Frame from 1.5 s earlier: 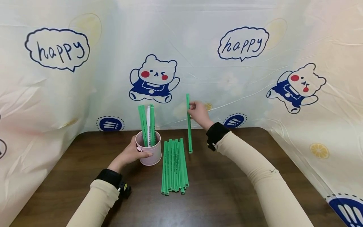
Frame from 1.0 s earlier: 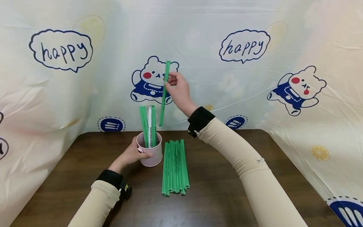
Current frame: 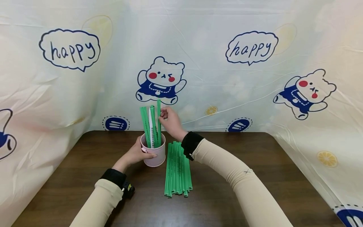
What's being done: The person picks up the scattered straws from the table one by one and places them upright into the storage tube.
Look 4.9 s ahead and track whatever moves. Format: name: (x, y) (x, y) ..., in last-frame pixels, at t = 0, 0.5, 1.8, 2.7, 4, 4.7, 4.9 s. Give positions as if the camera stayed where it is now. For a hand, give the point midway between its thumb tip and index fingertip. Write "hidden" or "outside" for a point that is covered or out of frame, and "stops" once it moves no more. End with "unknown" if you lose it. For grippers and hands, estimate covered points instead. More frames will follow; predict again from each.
green wrapped straw: hidden hidden (189, 164) (195, 163) (183, 96) (160, 110) (160, 116)
right hand: (154, 114) (156, 120) (183, 149) (184, 151) (182, 82) (157, 95) (156, 101)

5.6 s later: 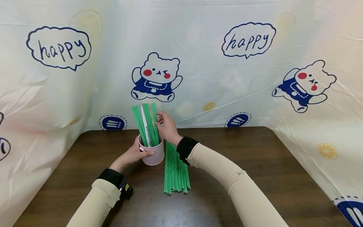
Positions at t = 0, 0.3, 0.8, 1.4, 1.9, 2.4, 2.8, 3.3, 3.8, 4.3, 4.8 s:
green wrapped straw: hidden hidden (187, 163) (187, 163) (187, 163) (197, 161) (199, 148) (181, 97) (163, 100) (161, 114) (159, 127)
right hand: (151, 118) (152, 121) (175, 135) (179, 148) (179, 149) (185, 147) (188, 133) (177, 87) (159, 88) (156, 102) (154, 116)

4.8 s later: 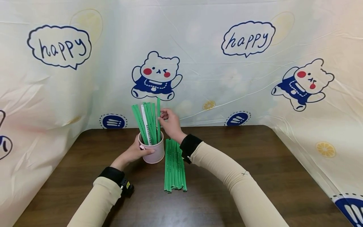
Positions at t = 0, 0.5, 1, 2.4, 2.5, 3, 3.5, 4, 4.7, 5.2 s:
green wrapped straw: hidden hidden (184, 164) (188, 164) (189, 163) (196, 158) (198, 127) (176, 98) (157, 115) (157, 127)
right hand: (154, 114) (153, 120) (158, 119) (179, 146) (180, 146) (186, 143) (189, 108) (172, 81) (151, 95) (151, 110)

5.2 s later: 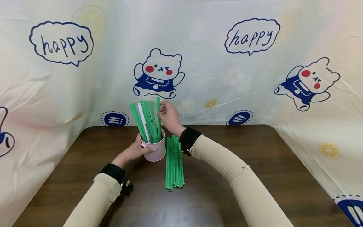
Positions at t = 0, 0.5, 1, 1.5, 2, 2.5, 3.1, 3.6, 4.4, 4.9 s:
green wrapped straw: hidden hidden hidden (182, 160) (186, 160) (188, 159) (198, 139) (193, 103) (160, 107) (160, 118)
right hand: (153, 108) (153, 112) (168, 120) (177, 140) (176, 144) (178, 143) (190, 122) (188, 87) (156, 91) (155, 103)

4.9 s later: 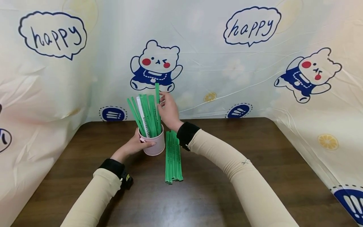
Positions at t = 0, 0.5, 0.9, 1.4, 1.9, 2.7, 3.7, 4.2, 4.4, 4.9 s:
green wrapped straw: (158, 113) (158, 120) (158, 122) hidden hidden hidden hidden hidden hidden hidden
green wrapped straw: hidden hidden hidden (180, 155) (180, 155) (198, 154) (189, 88) (161, 99) (159, 109) (159, 119)
right hand: (153, 98) (153, 106) (153, 108) (167, 120) (173, 135) (186, 136) (185, 71) (157, 82) (154, 92) (153, 102)

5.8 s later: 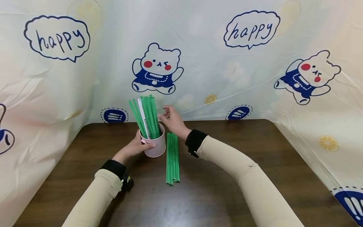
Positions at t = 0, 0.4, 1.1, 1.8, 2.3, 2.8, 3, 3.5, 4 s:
green wrapped straw: hidden (177, 155) (182, 154) (185, 118) (175, 85) (157, 99) (156, 110) (156, 121) (158, 120)
right hand: (156, 112) (173, 141) (173, 143) (178, 107) (170, 77) (152, 89) (150, 100) (150, 112) (165, 122)

